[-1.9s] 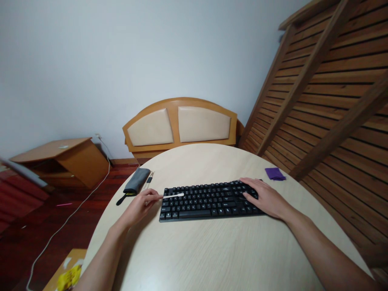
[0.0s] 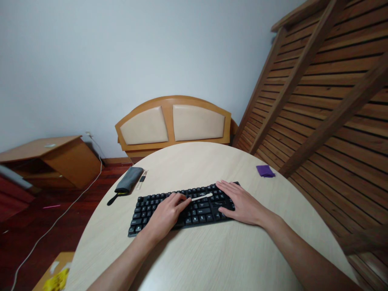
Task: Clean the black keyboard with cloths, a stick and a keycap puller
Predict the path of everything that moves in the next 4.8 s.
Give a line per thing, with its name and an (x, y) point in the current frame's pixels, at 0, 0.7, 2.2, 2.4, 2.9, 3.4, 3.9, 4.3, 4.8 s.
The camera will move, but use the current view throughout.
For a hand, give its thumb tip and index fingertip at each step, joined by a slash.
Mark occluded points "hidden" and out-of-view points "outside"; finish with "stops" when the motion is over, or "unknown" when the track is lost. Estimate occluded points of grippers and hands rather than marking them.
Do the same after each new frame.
white cleaning stick: (197, 198) (210, 196) (161, 194) (155, 194) (146, 196) (146, 201) (153, 199) (161, 197) (167, 197)
black keyboard: (187, 208) (187, 207) (206, 198) stops
left hand: (179, 207)/(193, 200) (195, 203)/(206, 198) (145, 196)/(155, 195) (140, 196)/(149, 195) (135, 198)/(139, 197) (136, 202)/(140, 201) (141, 202)/(148, 201) (146, 202)/(156, 199) (151, 200)/(163, 198)
right hand: (220, 208)/(215, 184) (219, 209)/(216, 182) (235, 198)/(231, 176) (237, 198)/(233, 176) (239, 197)/(234, 176) (239, 197)/(234, 176) (239, 197)/(234, 176) (239, 197)/(233, 176) (235, 198)/(229, 178)

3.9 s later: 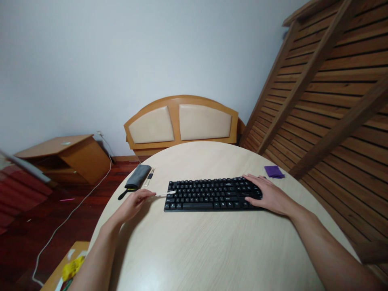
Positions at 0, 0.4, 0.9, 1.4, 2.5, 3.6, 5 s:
white cleaning stick: (161, 195) (169, 194) (175, 194) (188, 194) (207, 193) (157, 197) (160, 200)
left hand: (150, 197)/(156, 196) (155, 197)/(164, 195) (160, 196)/(171, 194) (171, 198)/(183, 194) (190, 197)/(203, 194) (146, 200)/(151, 198) (152, 197)/(151, 199)

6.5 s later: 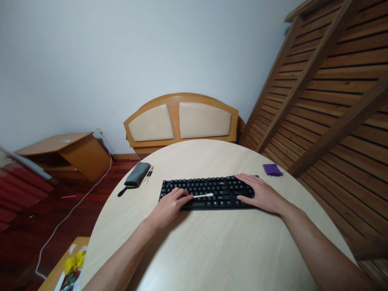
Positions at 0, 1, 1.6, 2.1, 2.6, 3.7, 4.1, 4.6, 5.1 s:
white cleaning stick: (198, 196) (207, 196) (183, 197) (199, 196) (220, 200) (183, 202) (167, 203) (151, 204) (148, 206)
left hand: (182, 201)/(195, 197) (190, 200)/(204, 196) (167, 200)/(182, 198) (182, 201)/(196, 198) (205, 206)/(217, 201) (161, 207)/(180, 203) (147, 206)/(162, 205) (135, 206)/(146, 205) (128, 209)/(141, 206)

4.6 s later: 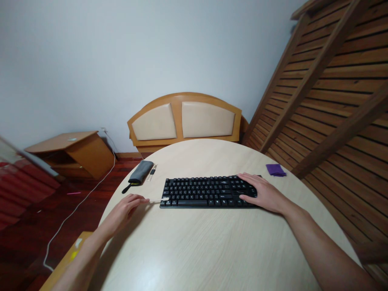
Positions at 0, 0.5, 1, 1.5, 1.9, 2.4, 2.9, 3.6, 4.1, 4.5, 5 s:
white cleaning stick: (155, 201) (151, 203) (168, 199) (196, 200) (217, 203) (220, 206) (202, 207) (172, 206) (151, 206) (149, 204) (169, 200)
left hand: (139, 203)/(149, 202) (133, 205)/(145, 203) (148, 203)/(164, 200) (179, 204)/(193, 200) (205, 207)/(213, 203) (208, 212)/(216, 205) (189, 212)/(199, 206) (152, 211)/(169, 206) (129, 210)/(146, 204) (128, 205)/(145, 202) (148, 198)/(164, 198)

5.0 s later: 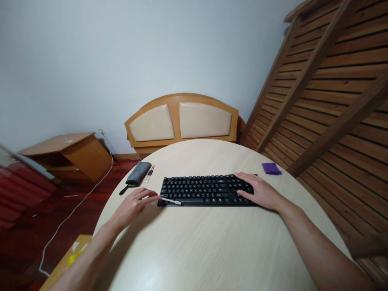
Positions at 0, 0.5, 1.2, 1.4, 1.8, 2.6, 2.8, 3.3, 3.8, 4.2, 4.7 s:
white cleaning stick: (166, 200) (149, 206) (184, 203) (200, 204) (208, 204) (221, 207) (206, 206) (223, 206) (217, 200) (208, 201) (208, 193)
black keyboard: (210, 190) (210, 190) (211, 190) (207, 191) (196, 196) stops
left hand: (145, 199)/(161, 198) (130, 209)/(145, 205) (166, 205)/(180, 201) (184, 207)/(197, 202) (193, 203)/(204, 201) (206, 205)/(215, 203) (191, 204)/(202, 204) (207, 206)/(216, 202) (195, 202)/(211, 199) (189, 202)/(203, 200) (191, 197)/(202, 193)
right hand: (238, 190)/(233, 174) (238, 190)/(233, 175) (239, 188)/(233, 175) (237, 188)/(230, 175) (231, 193)/(221, 178) (235, 187)/(225, 178) stops

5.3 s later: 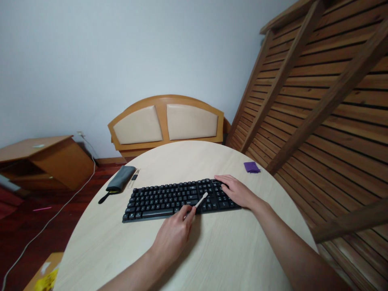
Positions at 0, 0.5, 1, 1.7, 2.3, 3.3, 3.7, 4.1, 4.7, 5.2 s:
white cleaning stick: (198, 204) (191, 193) (201, 193) (208, 191) (213, 203) (217, 197) (218, 186) (221, 194) (225, 208) (224, 185)
black keyboard: (180, 199) (181, 199) (180, 199) (178, 196) (178, 196) (173, 193) stops
left hand: (184, 220)/(195, 208) (181, 210)/(191, 196) (195, 212)/(198, 199) (193, 210)/(190, 189) (192, 211)/(189, 189) (188, 203)/(184, 184) stops
right hand: (221, 184)/(212, 178) (216, 187)/(209, 181) (201, 195)/(197, 196) (206, 190)/(199, 183) (210, 199)/(206, 200) (214, 194)/(208, 192) (216, 186)/(210, 181) (219, 192)/(213, 192) (224, 200)/(220, 205) (220, 184)/(215, 181)

